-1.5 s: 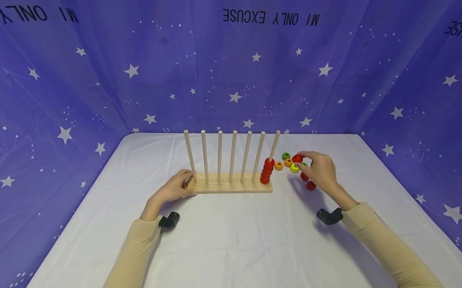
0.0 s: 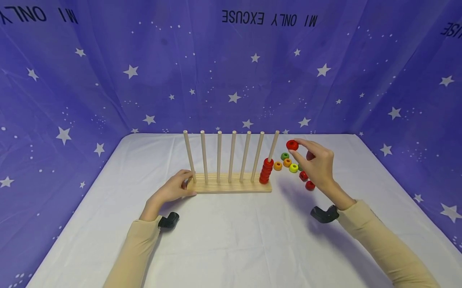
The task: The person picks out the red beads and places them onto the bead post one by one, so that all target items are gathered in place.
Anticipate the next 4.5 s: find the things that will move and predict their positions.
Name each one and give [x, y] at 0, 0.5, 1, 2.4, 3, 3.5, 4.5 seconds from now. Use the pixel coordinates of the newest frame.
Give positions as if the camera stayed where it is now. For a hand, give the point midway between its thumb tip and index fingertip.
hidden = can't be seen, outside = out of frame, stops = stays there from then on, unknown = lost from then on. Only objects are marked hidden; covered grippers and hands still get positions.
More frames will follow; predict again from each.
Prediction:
red wooden bead: [292, 145] [290, 139] [285, 135] [279, 129] [277, 133] [276, 138] [274, 145]
right hand: [292, 146] [291, 139] [285, 136] [278, 130] [276, 134] [275, 138] [273, 146]

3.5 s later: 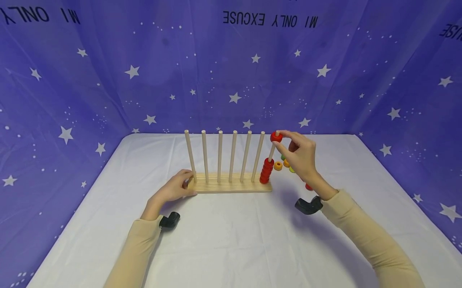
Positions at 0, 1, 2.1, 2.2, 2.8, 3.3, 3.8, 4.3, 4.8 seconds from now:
red wooden bead: [276, 138] [274, 145] [272, 154] [272, 154] stops
right hand: [276, 138] [274, 146] [271, 156] [270, 157] [270, 160] [272, 160] [285, 161] [295, 164] [301, 169]

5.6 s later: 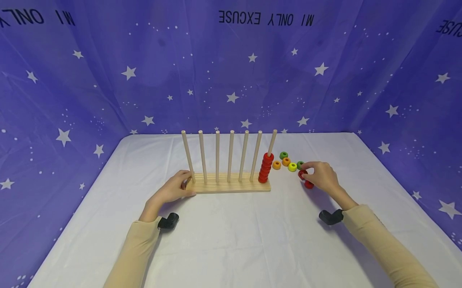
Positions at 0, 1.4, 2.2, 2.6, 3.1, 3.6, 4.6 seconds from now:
red wooden bead: [303, 174] [303, 173] [303, 173] [304, 171] [305, 166] [303, 162] [300, 153]
right hand: [303, 172] [302, 173] [302, 174] [304, 171] [305, 165] [303, 162] [299, 153]

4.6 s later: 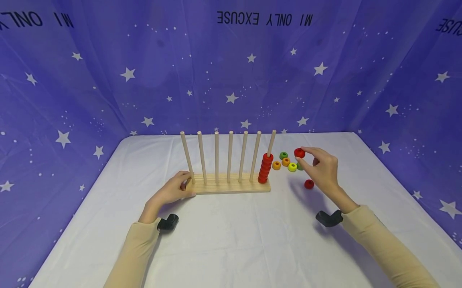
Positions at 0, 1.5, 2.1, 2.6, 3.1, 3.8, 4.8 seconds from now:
red wooden bead: [300, 153] [290, 140] [284, 136] [279, 132] [277, 130] [274, 129] [272, 137]
right hand: [299, 153] [290, 140] [285, 136] [279, 133] [278, 131] [275, 131] [273, 139]

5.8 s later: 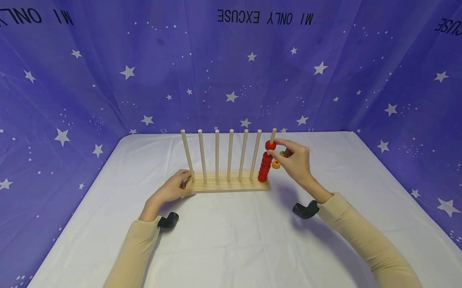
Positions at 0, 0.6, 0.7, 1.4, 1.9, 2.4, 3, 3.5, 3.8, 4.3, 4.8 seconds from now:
right hand: [270, 146] [270, 150] [270, 150] [269, 152] [273, 155] [282, 157] [295, 161] [302, 167] [306, 171] [308, 179] [309, 181]

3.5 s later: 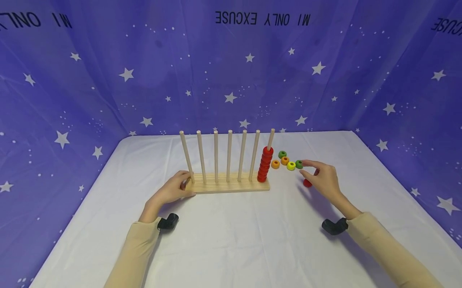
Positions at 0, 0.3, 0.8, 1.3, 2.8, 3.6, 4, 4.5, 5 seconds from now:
red wooden bead: [308, 183] [308, 183] [308, 183] [308, 182] [306, 180] [305, 172] [301, 168] [299, 161] [297, 155]
right hand: [301, 167] [305, 171] [307, 178] [308, 181] [306, 182] [304, 173] [301, 169] [298, 162] [296, 156]

